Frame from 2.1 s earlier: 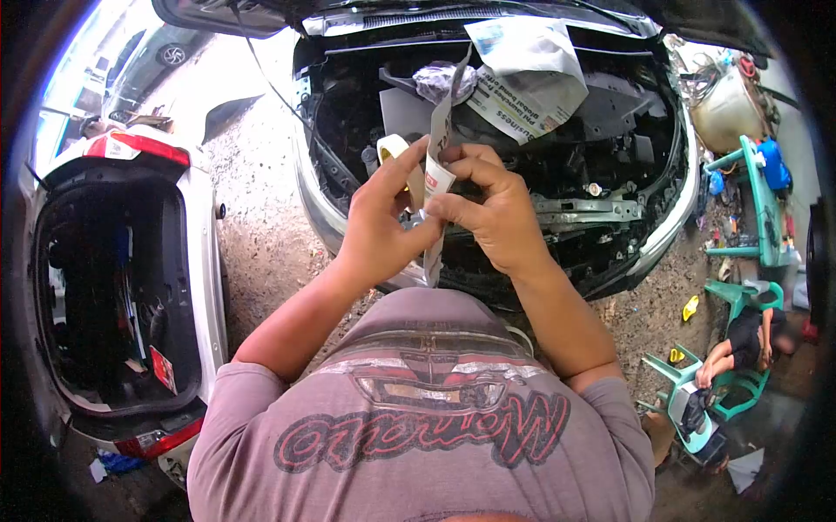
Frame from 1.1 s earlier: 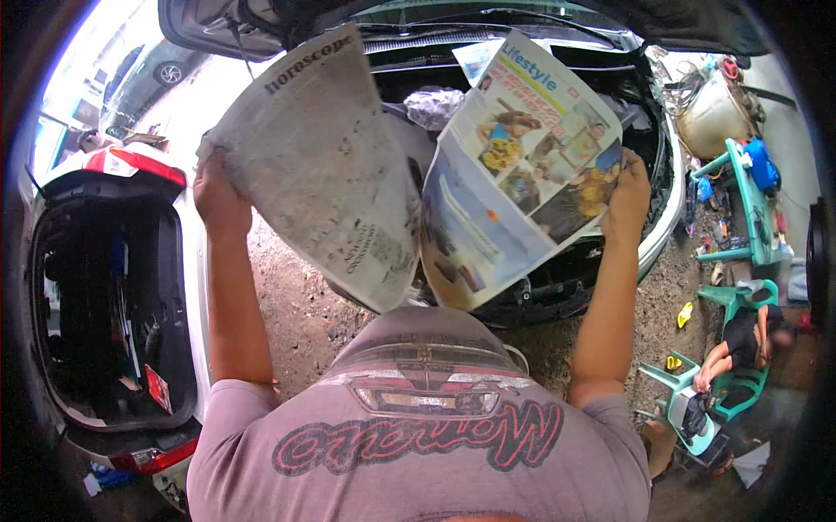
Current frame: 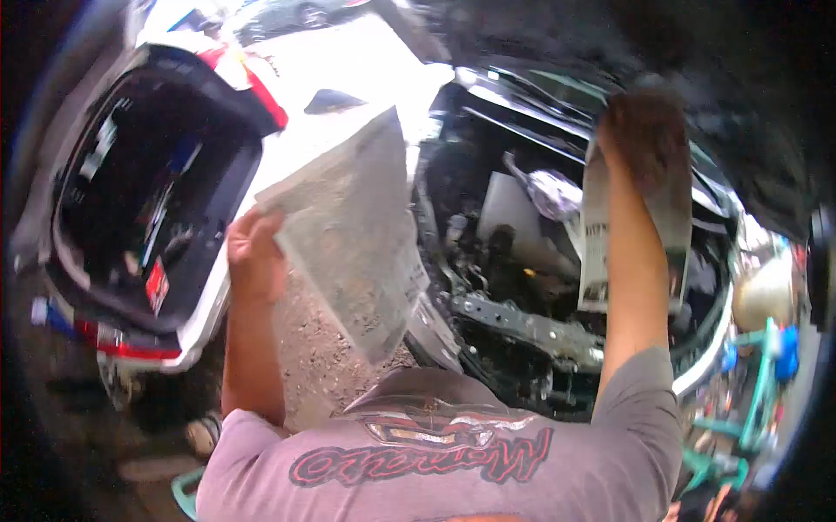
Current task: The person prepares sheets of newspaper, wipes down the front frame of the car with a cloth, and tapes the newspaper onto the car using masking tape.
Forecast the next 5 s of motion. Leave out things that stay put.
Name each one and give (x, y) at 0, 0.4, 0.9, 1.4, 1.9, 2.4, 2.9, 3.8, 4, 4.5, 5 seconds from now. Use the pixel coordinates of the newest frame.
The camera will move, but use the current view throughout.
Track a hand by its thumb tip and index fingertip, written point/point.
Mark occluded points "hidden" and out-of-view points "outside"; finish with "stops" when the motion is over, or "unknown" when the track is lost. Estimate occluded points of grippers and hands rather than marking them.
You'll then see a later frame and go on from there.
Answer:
masking tape roll: hidden hidden hidden (424, 262) (418, 272) (422, 259) (418, 256) (418, 256) (420, 257) (429, 253) (444, 252)
lifestyle newspaper sheet: (640, 209) (544, 232) (583, 246) stops
newspaper page with red fashion photo: (353, 228) (339, 246) (413, 251) (452, 264) (446, 278) (451, 276) (448, 284) (445, 292) (445, 292) (452, 287) (463, 290)
left hand: (272, 209)/(279, 197) (303, 216)/(312, 208) (398, 222)/(398, 224) (450, 261)/(454, 244) (444, 259)/(449, 253) (455, 264)/(450, 249) (455, 267)/(447, 250) (437, 291)/(445, 265) (440, 291)/(447, 267) (448, 286)/(453, 269) (456, 278)/(460, 277)
right hand: (604, 110)/(608, 91) (560, 175)/(567, 151) (541, 210)/(546, 197) (453, 281)/(463, 246) (451, 286)/(459, 251) (466, 277)/(464, 251) (472, 277)/(463, 256) (464, 286)/(466, 281) (464, 287)/(465, 278) (467, 282)/(471, 277) (482, 281)/(484, 274)

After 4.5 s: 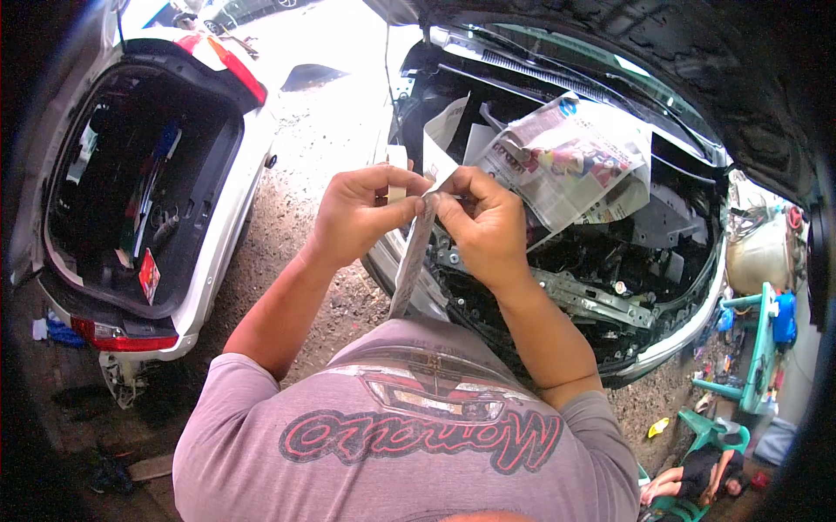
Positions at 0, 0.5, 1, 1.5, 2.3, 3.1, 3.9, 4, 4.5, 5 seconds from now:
masking tape roll: (396, 176) (411, 176) hidden hidden (369, 96) (420, 90) hidden hidden hidden hidden
newspaper page with red fashion photo: (422, 209) (431, 211) (355, 157) (303, 173) (377, 210) (384, 183) (399, 163) (398, 162) (400, 108) (355, 93)
newspaper page with crossword: hidden hidden (495, 183) (490, 210) (530, 190) (552, 200) (580, 199) (584, 194) (599, 175) (610, 191)
left hand: (417, 208)/(421, 191) (425, 201)/(430, 200) (262, 114)/(274, 105) (203, 85)/(217, 70) (408, 149)/(400, 127) (433, 144)/(427, 118) (361, 98)/(359, 99) (360, 97)/(359, 98) (327, 63)/(333, 73) (248, 64)/(258, 70)
right hand: (436, 202)/(440, 198) (450, 198)/(452, 193) (580, 177)/(578, 180) (489, 115)/(499, 84) (415, 146)/(438, 140) (535, 178)/(536, 143) (666, 196)/(672, 193) (667, 200)/(673, 198) (680, 187)/(676, 179) (716, 216)/(710, 209)

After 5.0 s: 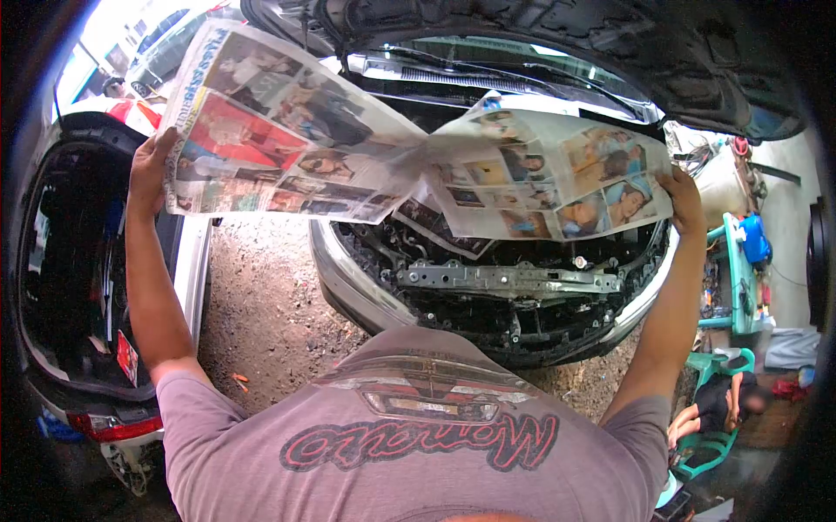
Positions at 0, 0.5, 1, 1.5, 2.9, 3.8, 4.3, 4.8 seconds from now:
masking tape roll: hidden hidden hidden (563, 159) hidden hidden (333, 278) (386, 309)
newspaper page with red fashion photo: (281, 137) (286, 157) (421, 100) (516, 127) (485, 205) stops
newspaper page with crossword: (549, 176) (662, 256) (698, 315) (684, 326) (393, 279) (383, 299) (385, 299) (379, 294)
left hand: (172, 131)/(183, 134) (141, 156)/(150, 157) (379, 58)/(377, 50) (575, 186)/(578, 171) (347, 297)/(351, 294) (330, 298)/(325, 294) (344, 286)/(344, 266) (379, 324)/(392, 285)
right hand: (659, 173)/(652, 167) (728, 305)/(725, 300) (735, 333)/(737, 323) (704, 383)/(712, 368) (442, 368)/(425, 345) (426, 387)/(419, 369) (421, 390)/(422, 364) (388, 351)/(410, 311)

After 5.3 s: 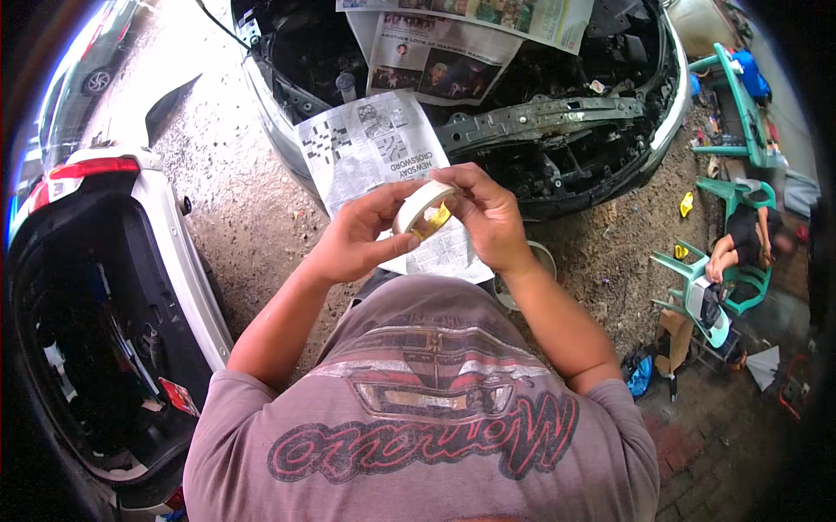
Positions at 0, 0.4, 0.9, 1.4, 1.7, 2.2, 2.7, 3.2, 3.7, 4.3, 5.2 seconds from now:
masking tape roll: (426, 210) (425, 201) (431, 217) (442, 228) (447, 222) (460, 224) (484, 227) (450, 233) (312, 205) (232, 228) (322, 151)
lifestyle newspaper sheet: (440, 57) (440, 57) (440, 57) (440, 57) (440, 57) (440, 57) (440, 57) (440, 57) (440, 57) (440, 57) outside
newspaper page with red fashion photo: (490, 13) (490, 13) (490, 13) (490, 13) (490, 13) (490, 13) (490, 13) (490, 13) (490, 13) outside outside
newspaper page with crossword: (385, 180) (385, 180) (385, 180) (385, 180) (385, 180) (389, 171) (388, 187) (284, 273) (316, 311) (369, 247) (429, 211)
left hand: (418, 246)/(425, 186) (406, 222)/(408, 184) (407, 210)/(408, 176) (414, 227)/(427, 192) (417, 230)/(427, 190) (358, 129)/(334, 97) (307, 228)/(311, 207) (191, 340)/(201, 302) (223, 347)/(248, 311) (228, 302)/(229, 268) (338, 275)/(336, 232)
right hand: (441, 203)/(436, 177) (446, 206)/(445, 178) (425, 244)/(432, 205) (428, 249)/(443, 214) (437, 243)/(453, 211) (449, 243)/(464, 213) (472, 244)/(484, 211) (456, 245)/(442, 224) (338, 229)/(297, 196) (565, 29)/(564, 31) outside

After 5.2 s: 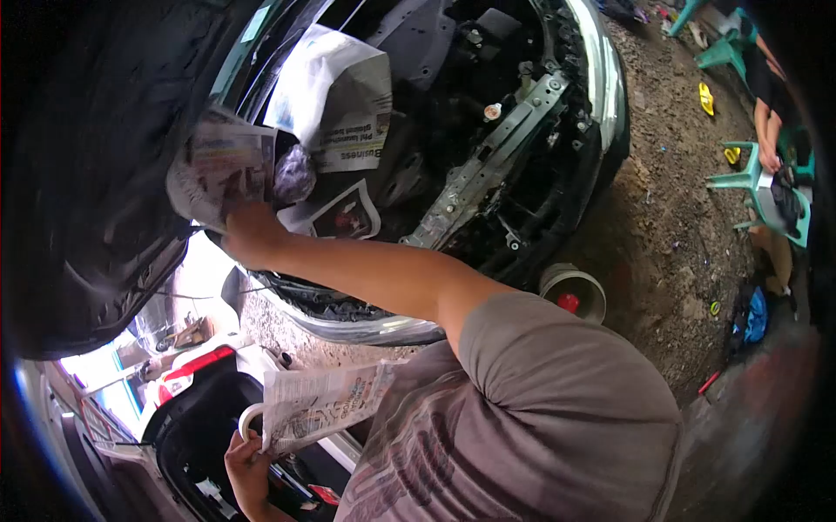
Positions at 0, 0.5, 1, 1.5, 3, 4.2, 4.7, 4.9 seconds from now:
masking tape roll: (253, 423) (242, 441) (265, 519) hidden hidden hidden hidden hidden
crumpled pale purple cloth: (294, 175) (294, 175) (286, 182) hidden (479, 323) (530, 263) (544, 268) (553, 247)
lifestyle newspaper sheet: (281, 189) (231, 384) (259, 485) outside (325, 461) (331, 469) (327, 470) (314, 490)
newspaper page with red fashion photo: (216, 163) (157, 385) (231, 502) outside (242, 453) (231, 455) stops
newspaper page with crossword: (327, 405) (318, 407) (341, 485) (367, 493) (315, 436) (318, 427) (312, 427) (321, 432)
left hand: (274, 456)/(268, 445) (284, 445)/(283, 435) outside outside (265, 464)/(267, 462) (261, 471)/(264, 466) stops
right hand: (232, 236)/(238, 230) (255, 445)/(248, 432) (283, 202)/(274, 187) (282, 250)/(268, 239) (470, 332)/(464, 323) (541, 278)/(536, 267) (535, 287)/(532, 278) (541, 270)/(536, 264)

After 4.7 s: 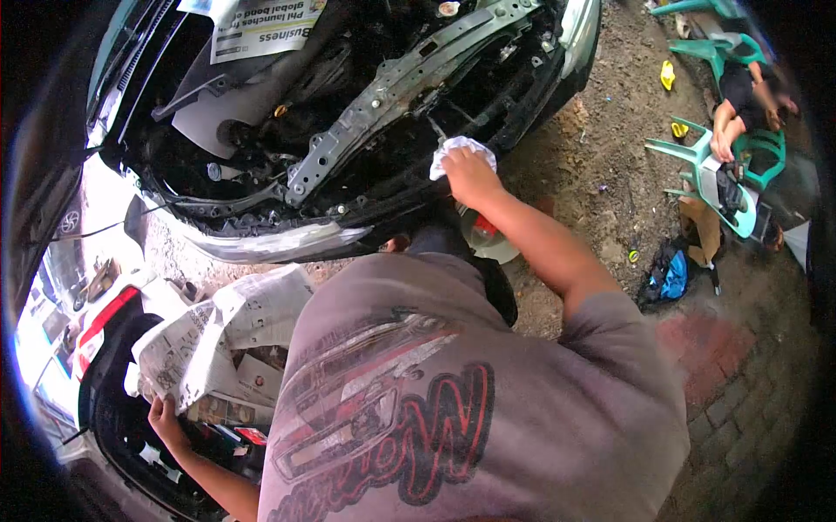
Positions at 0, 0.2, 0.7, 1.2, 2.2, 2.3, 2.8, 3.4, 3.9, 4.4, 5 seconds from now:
crumpled pale purple cloth: (461, 157) (472, 139) (485, 142) (521, 91) (562, 23) (555, 25) (555, 17) outside outside outside (545, 63)
lifestyle newspaper sheet: (242, 389) (232, 414) (233, 412) (233, 414) (230, 428) (230, 428) (233, 430) hidden hidden (231, 422) (247, 424)
newspaper page with red fashion photo: (136, 380) (142, 384) (139, 381) (134, 374) (140, 390) (140, 392) (140, 388) (146, 391) (139, 395) (130, 379) (157, 391)
newspaper page with crossword: (219, 334) (229, 340) (233, 337) (230, 338) (236, 347) (235, 349) (243, 347) (252, 344) (243, 349) (244, 335) (252, 339)
left hand: (166, 396)/(168, 389) (170, 398)/(171, 391) (170, 398)/(172, 392) (168, 393)/(170, 387) (174, 408)/(173, 405) (175, 408)/(172, 408) (175, 406)/(175, 404) (177, 404)/(180, 407) (172, 406)/(167, 405) (166, 392)/(165, 390) (190, 406)/(188, 402)
right hand: (450, 172)/(447, 164) (457, 158)/(452, 152) (498, 154)/(493, 151) (533, 97)/(530, 94) (558, 33)/(561, 30) (553, 37)/(557, 27) (538, 26)/(545, 7) outside outside outside (535, 77)/(536, 60)

